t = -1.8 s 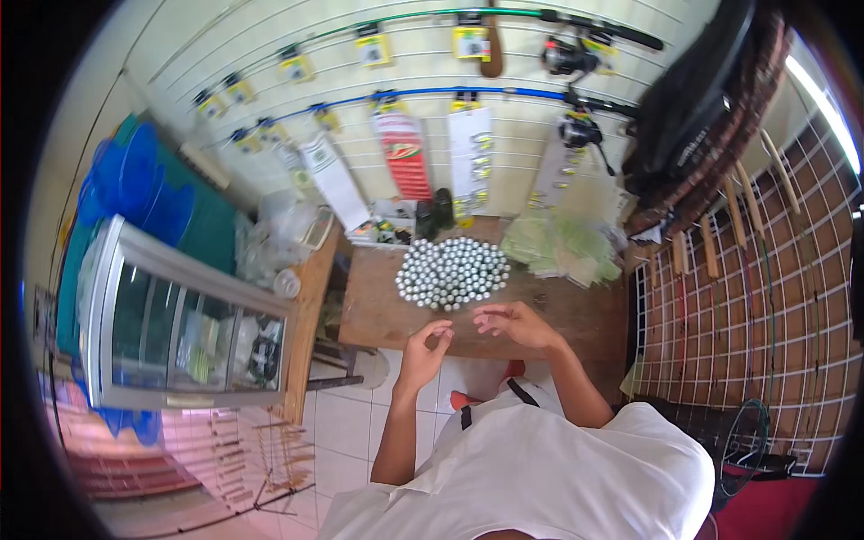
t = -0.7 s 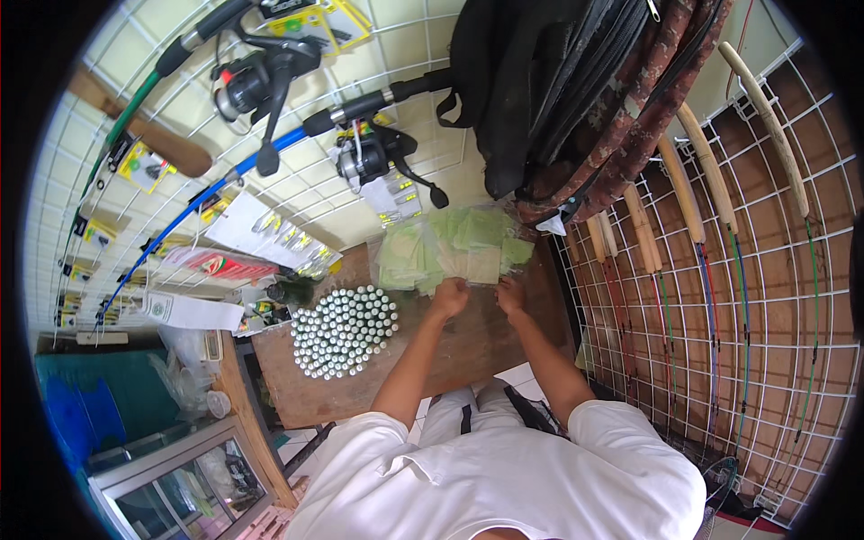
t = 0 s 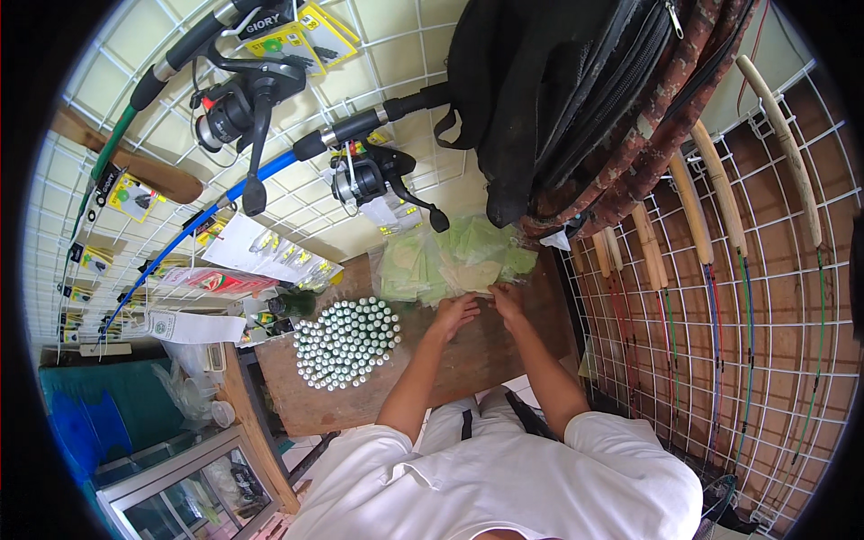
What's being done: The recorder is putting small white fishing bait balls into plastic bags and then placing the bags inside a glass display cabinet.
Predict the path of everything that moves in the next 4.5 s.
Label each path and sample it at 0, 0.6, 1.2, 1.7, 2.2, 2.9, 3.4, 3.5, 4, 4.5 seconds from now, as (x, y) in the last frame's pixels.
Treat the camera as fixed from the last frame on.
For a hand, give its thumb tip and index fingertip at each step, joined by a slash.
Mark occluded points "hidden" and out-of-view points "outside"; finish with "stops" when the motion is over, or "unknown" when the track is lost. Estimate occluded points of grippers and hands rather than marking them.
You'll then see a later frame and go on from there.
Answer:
clear plastic bag of pale yellow bait: (470, 275) (455, 311) (415, 335) (363, 386) (295, 477) outside outside outside outside outside
left hand: (473, 298)/(472, 300) (462, 314)/(461, 305) (435, 338)/(432, 326) (393, 381)/(390, 368) (312, 453)/(314, 441) (300, 526)/(295, 514) (299, 532)/(294, 523) (297, 533)/(292, 524) (286, 526)/(284, 517) (282, 539)/(279, 527)
right hand: (488, 289)/(489, 291) (470, 305)/(473, 284) (430, 318)/(421, 305) (380, 352)/(375, 350) (311, 439)/(308, 434) (301, 516)/(298, 513) (268, 533)/(262, 530) outside/(264, 539) (244, 538)/(246, 537) (227, 536)/(223, 533)

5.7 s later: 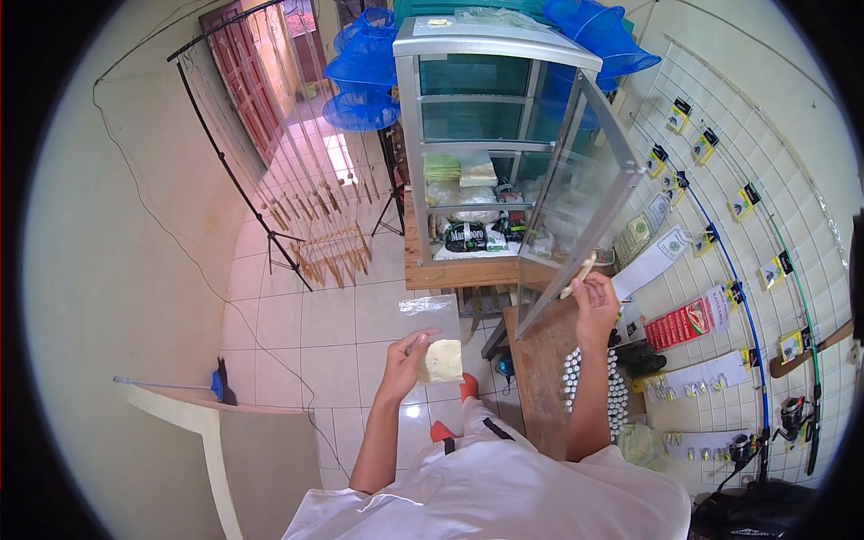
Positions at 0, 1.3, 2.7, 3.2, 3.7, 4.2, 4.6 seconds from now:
clear plastic bag of pale yellow bait: (436, 344) (457, 347) (468, 176) (472, 176) (473, 175) (472, 171) (479, 168)
aluminium-framed glass cabinet door: (574, 202) (612, 205) stops
left hand: (425, 336)/(438, 335) (449, 346)/(454, 339) (458, 199)/(454, 202) (465, 195)/(460, 185) (468, 196)/(466, 186) (467, 194)/(461, 184) (476, 204)/(470, 195)
right hand: (573, 284)/(581, 277) (474, 313)/(470, 312) (480, 151)/(481, 155) (471, 163)/(469, 152) (464, 171)/(467, 163) (484, 151)/(487, 151) (512, 163)/(511, 160)

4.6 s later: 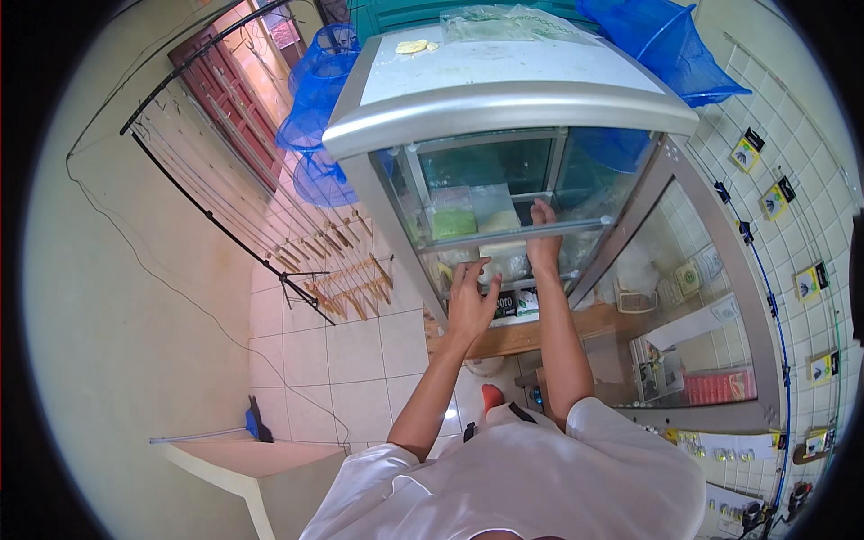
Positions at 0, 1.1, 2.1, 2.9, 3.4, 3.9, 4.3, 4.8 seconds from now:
aluminium-framed glass cabinet door: (672, 308) (649, 301) (519, 242) (494, 233) stops
left hand: (496, 278)/(487, 263) (579, 462)/(585, 441) (457, 345)/(444, 316) (459, 426)/(461, 409) (517, 463)/(528, 450) (593, 493)/(603, 483) (625, 516)/(631, 509) (643, 517)/(647, 511)
right hand: (536, 208)/(534, 201) (652, 406)/(653, 379) (468, 330)/(458, 309) (509, 444)/(504, 429) (569, 487)/(563, 474) (631, 509)/(627, 496) (641, 522)/(636, 514) (638, 529)/(636, 525)

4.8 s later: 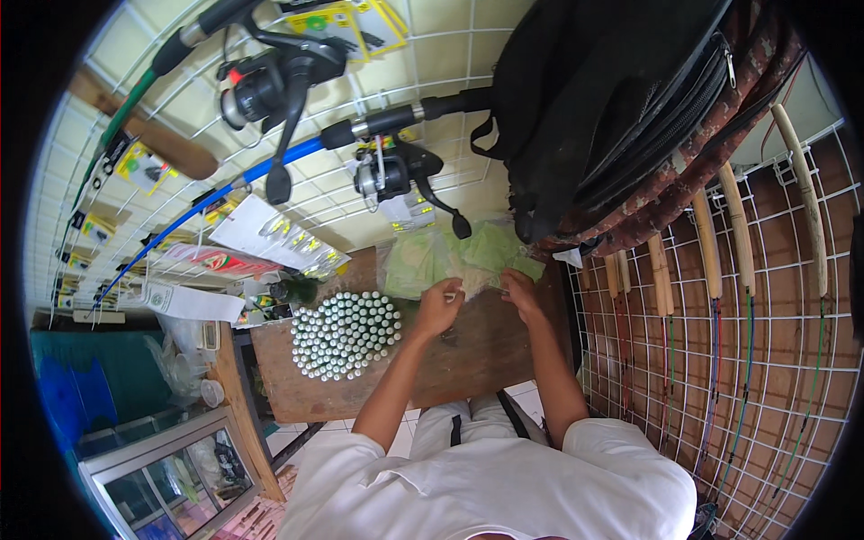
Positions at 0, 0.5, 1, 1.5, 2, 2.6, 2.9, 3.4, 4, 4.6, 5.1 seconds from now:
clear plastic bag of green bait: hidden hidden (488, 263) (464, 295) (420, 330) (371, 370) (331, 420) (309, 486) (305, 528) (283, 527) (284, 528)
left hand: (462, 295)/(459, 282) (486, 259)/(478, 244) (476, 267)/(473, 263) (453, 308)/(456, 302) (409, 343)/(413, 334) (376, 393)/(380, 387) (333, 435)/(341, 428) (308, 497)/(314, 488) (302, 537)/(309, 525) outside/(285, 529) outside/(285, 531)
right hand: (502, 276)/(501, 271) (503, 259)/(514, 254) (491, 274)/(491, 266) (463, 304)/(461, 295) (417, 329)/(414, 322) (369, 367)/(369, 362) (331, 423)/(327, 416) (308, 487)/(302, 480) (285, 528)/(289, 525) (216, 514)/(212, 510) (217, 521)/(203, 510)

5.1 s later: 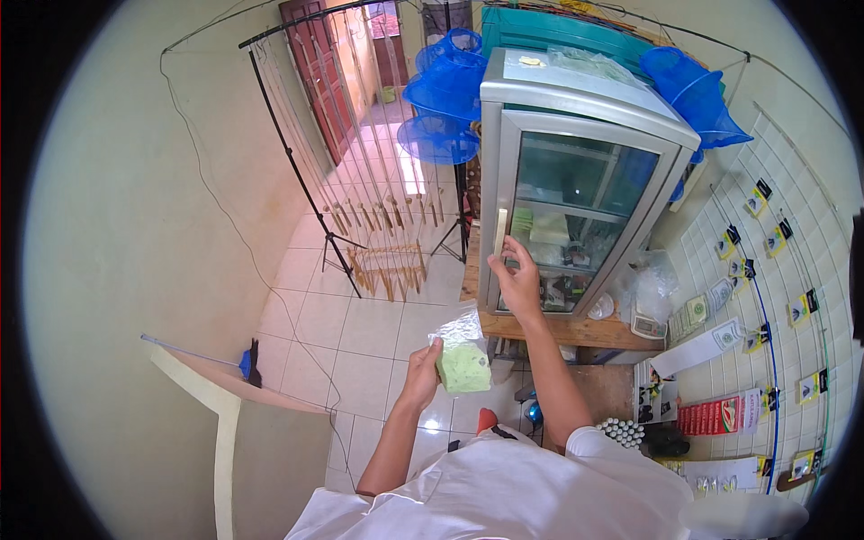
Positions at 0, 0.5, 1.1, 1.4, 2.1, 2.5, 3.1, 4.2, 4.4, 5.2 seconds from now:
clear plastic bag of green bait: (462, 355) (464, 380) (476, 410) (483, 414) (475, 417) (485, 393) (524, 321) (545, 223) stops
aluminium-framed glass cabinet door: (570, 223) (596, 256) (658, 299) (672, 293) stops
left hand: (436, 340)/(453, 350) (438, 364)/(456, 374) (453, 391)/(469, 403) (464, 400)/(471, 418) (481, 430)/(480, 414) (480, 416)/(470, 375) (520, 341)/(522, 331) (535, 245)/(531, 257) (534, 241)/(530, 254) (534, 243)/(523, 252)
right hand: (492, 258)/(504, 239) (534, 323)/(542, 312) (643, 376)/(654, 364) (553, 404)/(555, 398) (481, 404)/(483, 407) (513, 385)/(507, 392) (559, 286)/(553, 290) (561, 198)/(560, 203) (556, 201)/(559, 205) (573, 222)/(572, 219)

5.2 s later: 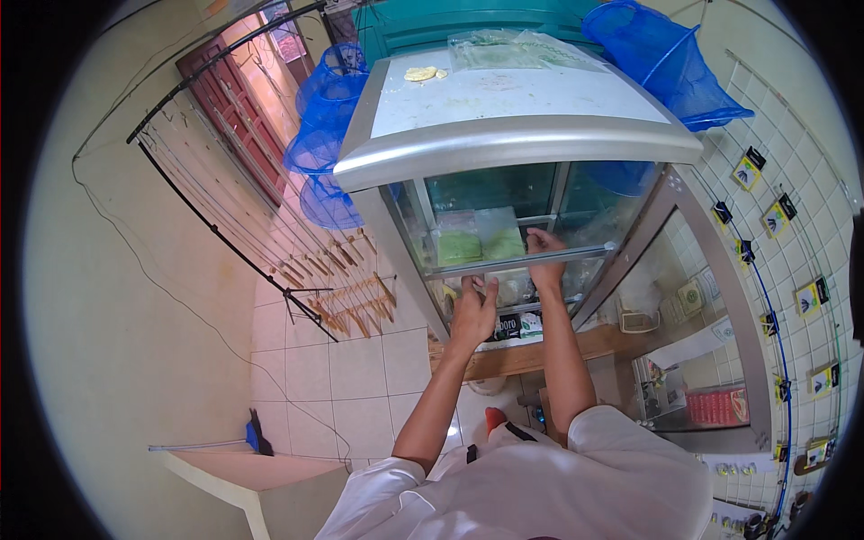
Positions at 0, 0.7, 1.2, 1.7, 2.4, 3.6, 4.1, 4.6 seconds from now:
aluminium-framed glass cabinet door: (679, 331) (679, 331) (651, 333) (606, 317) (534, 267) (509, 257) stops
left hand: (491, 282)/(482, 291) (524, 398)/(519, 386) (554, 482)/(553, 467) (543, 468)/(549, 441) (455, 348)/(449, 320) (504, 464)/(499, 429) (579, 494)/(593, 461) (615, 520)/(634, 489)
right hand: (532, 236)/(530, 232) (564, 422)/(558, 416) (661, 419)/(663, 389) (602, 412)/(589, 392) (478, 331)/(461, 317) (614, 477)/(618, 458) (644, 519)/(652, 502) (674, 536)/(679, 522)

